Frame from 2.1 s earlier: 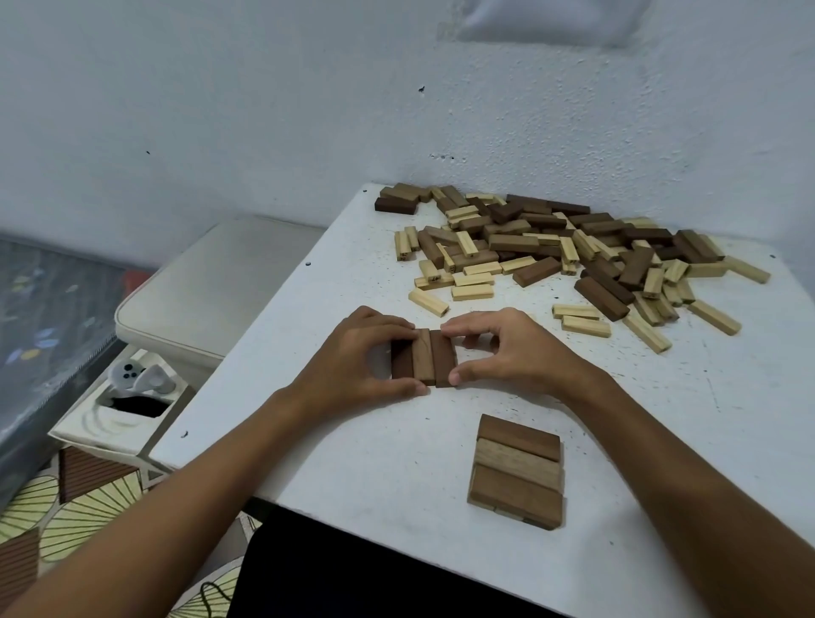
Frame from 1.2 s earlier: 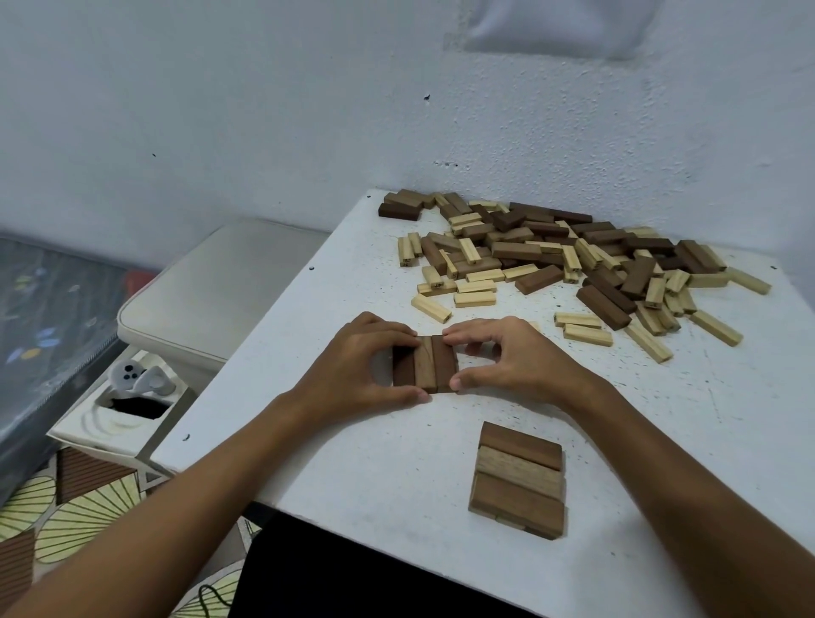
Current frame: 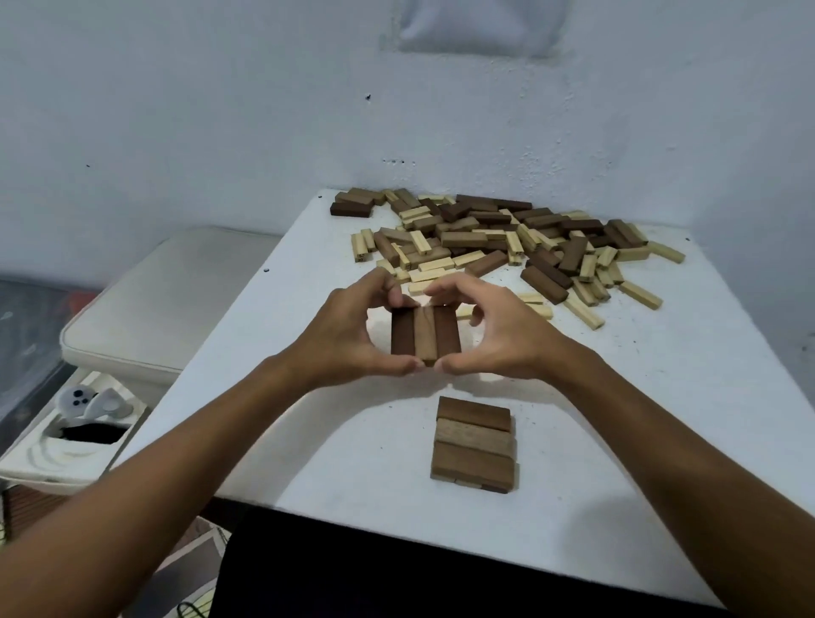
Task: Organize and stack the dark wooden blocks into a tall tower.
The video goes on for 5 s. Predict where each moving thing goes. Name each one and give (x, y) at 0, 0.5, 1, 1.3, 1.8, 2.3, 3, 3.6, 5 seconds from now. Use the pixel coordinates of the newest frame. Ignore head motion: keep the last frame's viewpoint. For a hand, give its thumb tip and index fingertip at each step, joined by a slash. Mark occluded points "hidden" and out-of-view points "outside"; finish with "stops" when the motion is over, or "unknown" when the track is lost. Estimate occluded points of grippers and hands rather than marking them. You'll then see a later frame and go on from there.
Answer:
row of three wooden blocks (dark, light, dark): (425, 334) (475, 403) (473, 426) stops
left hand: (424, 367)/(399, 308) (485, 453)/(459, 381) (478, 480)/(455, 407) (479, 480)/(456, 405) (459, 496)/(453, 391) (458, 492)/(451, 388) (451, 484)/(459, 386) (461, 482)/(467, 377) (478, 483)/(487, 381)
right hand: (435, 365)/(422, 295) (485, 449)/(481, 356) (479, 476)/(477, 383) (480, 476)/(476, 381) (504, 496)/(516, 363) (501, 490)/(517, 358) (502, 491)/(511, 364) (500, 485)/(509, 372) (485, 482)/(502, 361)

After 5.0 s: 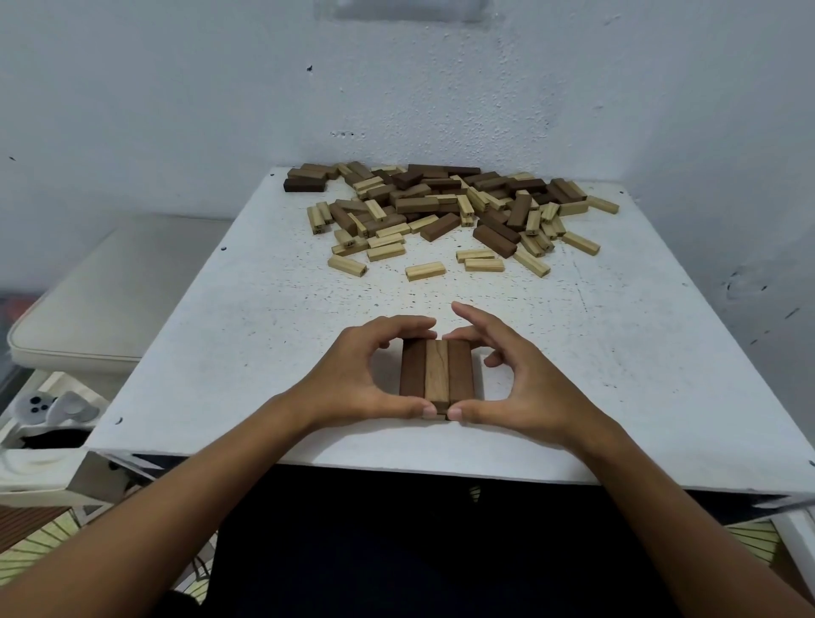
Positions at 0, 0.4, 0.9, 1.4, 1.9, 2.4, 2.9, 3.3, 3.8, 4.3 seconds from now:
brown wooden block: (441, 227) (441, 227) (441, 227) (438, 229) (438, 233) (442, 224) (434, 233) (475, 277) (477, 310) (478, 306)
reddish-brown wooden block: (494, 241) (494, 241) (494, 241) (494, 242) (505, 198) hidden hidden hidden hidden (532, 314)
medium-brown wooden block: (520, 212) (520, 212) (520, 212) (520, 212) (520, 212) (520, 212) (521, 243) (523, 272) (499, 317) (500, 313)
left hand: (439, 408)/(440, 320) (424, 334)/(430, 292) (427, 235)/(443, 207) (419, 235)/(451, 212) (439, 250)/(454, 218) (450, 245)/(462, 195) (440, 254)/(449, 199) (485, 297)/(495, 251) (485, 325)/(491, 287) (497, 335)/(502, 285)
right hand: (446, 408)/(452, 301) (463, 355)/(451, 290) (493, 230)/(485, 206) (508, 258)/(468, 222) (505, 223)/(496, 184) (515, 188)/(535, 193) (509, 201)/(517, 191) (517, 251)/(533, 245) (489, 287)/(517, 294) (523, 296)/(527, 288)

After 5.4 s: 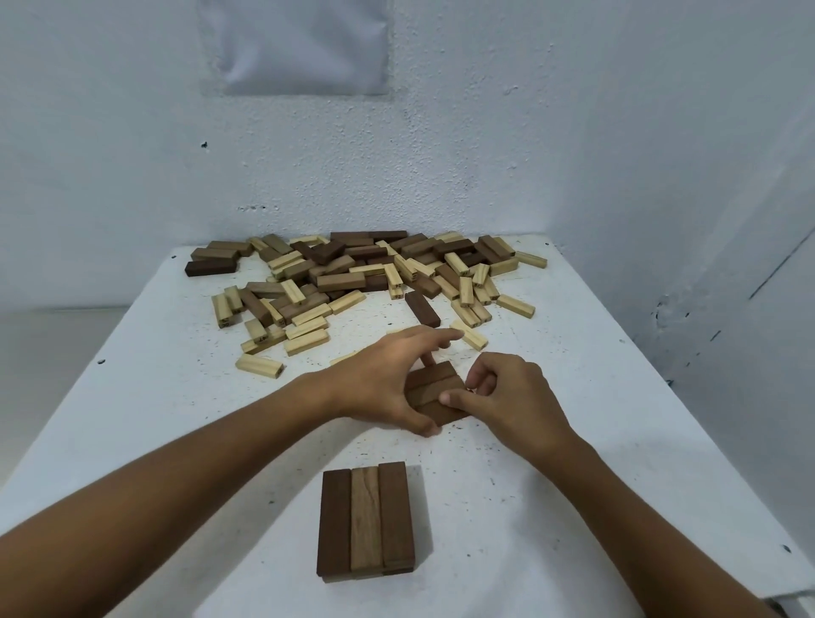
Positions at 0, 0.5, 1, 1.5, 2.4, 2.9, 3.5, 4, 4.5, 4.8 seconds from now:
brown wooden block: (430, 375) (434, 365) (433, 364) (426, 358) (426, 358) (425, 359) (410, 349) (365, 417) (365, 466) (362, 471)
reddish-brown wooden block: (444, 410) (437, 402) (431, 398) (422, 394) (422, 394) (420, 392) (408, 383) (365, 477) (366, 537) (364, 541)
medium-brown wooden block: (434, 391) (430, 380) (430, 380) (423, 374) (423, 374) (423, 374) (409, 363) (365, 442) (365, 497) (362, 501)
left hand: (441, 429)/(462, 330) (408, 350)/(419, 315) (375, 326)/(406, 312) (377, 325)/(401, 303) (406, 379)/(406, 332) (411, 400)/(418, 350) (397, 396)/(402, 348) (345, 494)/(356, 401) (350, 561)/(356, 445) (345, 568)/(351, 450)
right hand: (439, 393)/(467, 391) (470, 353)/(464, 350) (433, 409)/(438, 333) (440, 338)/(450, 302) (437, 367)/(439, 323) (428, 405)/(432, 344) (419, 401)/(422, 340) (385, 493)/(373, 405) (387, 552)/(378, 459) (384, 558)/(374, 469)

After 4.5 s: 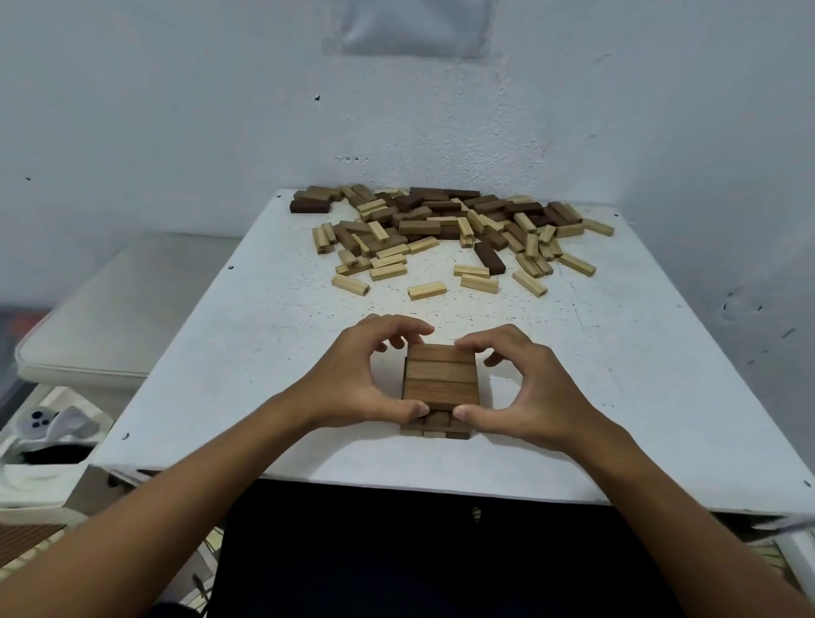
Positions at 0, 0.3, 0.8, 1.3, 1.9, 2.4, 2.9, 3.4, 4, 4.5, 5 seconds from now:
tan-brown wooden block: (419, 227) (419, 227) (419, 227) (419, 227) (419, 227) (422, 227) (410, 235) (368, 212) (370, 289) (378, 319) (378, 324)
light-brown wooden block: (416, 213) (416, 213) (416, 213) (416, 213) (416, 213) (416, 213) (416, 213) (402, 219) (411, 288) (407, 302) (400, 326)
dark brown wooden block: (407, 203) (407, 203) (407, 203) (407, 203) (407, 203) (407, 203) (406, 196) (421, 211) (437, 284) (430, 303) (418, 309)
left hand: (428, 406)/(437, 332) (424, 410)/(433, 336) (425, 412)/(434, 341) (425, 417)/(433, 336) (415, 270)/(412, 240) (415, 234)/(419, 215) (398, 237)/(405, 223) (371, 226)/(380, 181) (381, 308)/(383, 260) (402, 327)/(386, 294) (398, 343)/(388, 292)
right hand: (453, 412)/(453, 346) (451, 416)/(449, 352) (451, 420)/(450, 351) (450, 424)/(448, 338) (455, 275)/(448, 241) (439, 203)/(428, 195) (408, 204)/(403, 193) (410, 226)/(412, 210) (416, 305)/(435, 303) (401, 324)/(428, 314) (396, 327)/(407, 326)

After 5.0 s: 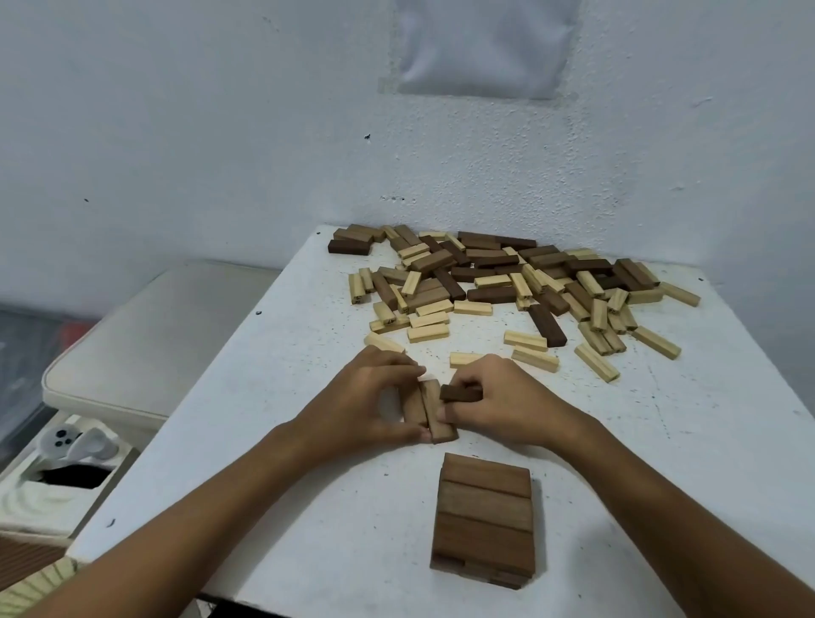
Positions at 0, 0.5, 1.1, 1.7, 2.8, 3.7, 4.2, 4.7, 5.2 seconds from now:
tan-brown wooden block: (413, 403) (408, 399) (419, 406) (421, 402) (421, 401) (437, 366) (448, 447) (452, 465) (452, 465)
light-brown wooden block: (438, 410) (445, 396) (445, 396) (443, 402) (442, 402) (464, 373) (478, 460) (483, 478) (484, 476)
dark brown wooden block: (461, 392) (470, 395) (468, 407) (465, 404) (464, 402) (491, 371) (507, 456) (513, 474) (513, 474)
left hand: (434, 434)/(427, 363) (445, 424)/(442, 357) (449, 449)/(448, 358) (444, 433)/(442, 366) (441, 440)/(435, 346) (472, 424)/(459, 324) (484, 539)/(475, 417) (493, 570)/(483, 444) (495, 585)/(487, 454)
right hand: (434, 411)/(447, 412) (453, 398)/(452, 368) (460, 393)/(460, 363) (458, 432)/(451, 375) (452, 439)/(445, 362) (475, 424)/(487, 321) (488, 539)/(495, 397) (495, 560)/(502, 403) (492, 562)/(498, 407)

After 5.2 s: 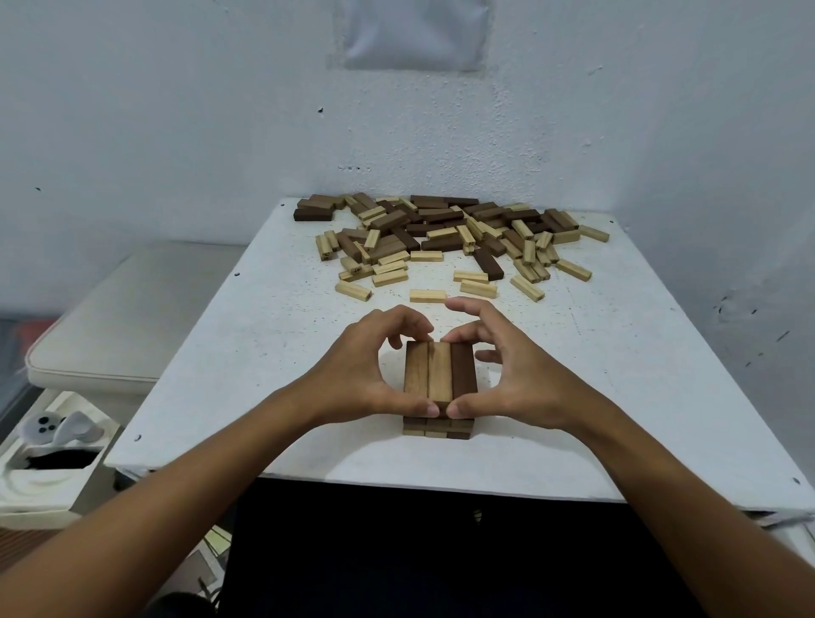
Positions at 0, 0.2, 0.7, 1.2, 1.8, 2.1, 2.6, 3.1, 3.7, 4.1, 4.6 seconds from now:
dark brown wooden block: (406, 240) (406, 240) (406, 240) (406, 240) (406, 240) (406, 240) (403, 243) (399, 224) (458, 235) (605, 284) (634, 417)
dark brown wooden block: (488, 262) (488, 262) (488, 262) (488, 262) (488, 262) (486, 262) (466, 230) (451, 237) (519, 235) (654, 283) (704, 431)
dark brown wooden block: (442, 243) (442, 243) (442, 243) (442, 243) (442, 243) (442, 243) (442, 243) (435, 240) (496, 229) (631, 277) (686, 429)
left hand: (444, 408)/(436, 336) (443, 406)/(436, 336) (440, 408)/(438, 334) (439, 409)/(440, 328) (436, 258)/(429, 249) (396, 234)/(409, 227) (406, 244)/(414, 238) (405, 233)/(411, 224) (456, 226)/(478, 201) (595, 270)/(613, 239) (628, 404)/(641, 388)
right hand: (446, 412)/(443, 305) (445, 415)/(442, 303) (441, 413)/(442, 300) (437, 414)/(440, 300) (491, 252)/(491, 242) (476, 254)/(490, 248) (456, 245)/(453, 232) (450, 244)/(445, 239) (498, 252)/(505, 244) (624, 286)/(634, 247) (678, 431)/(683, 394)

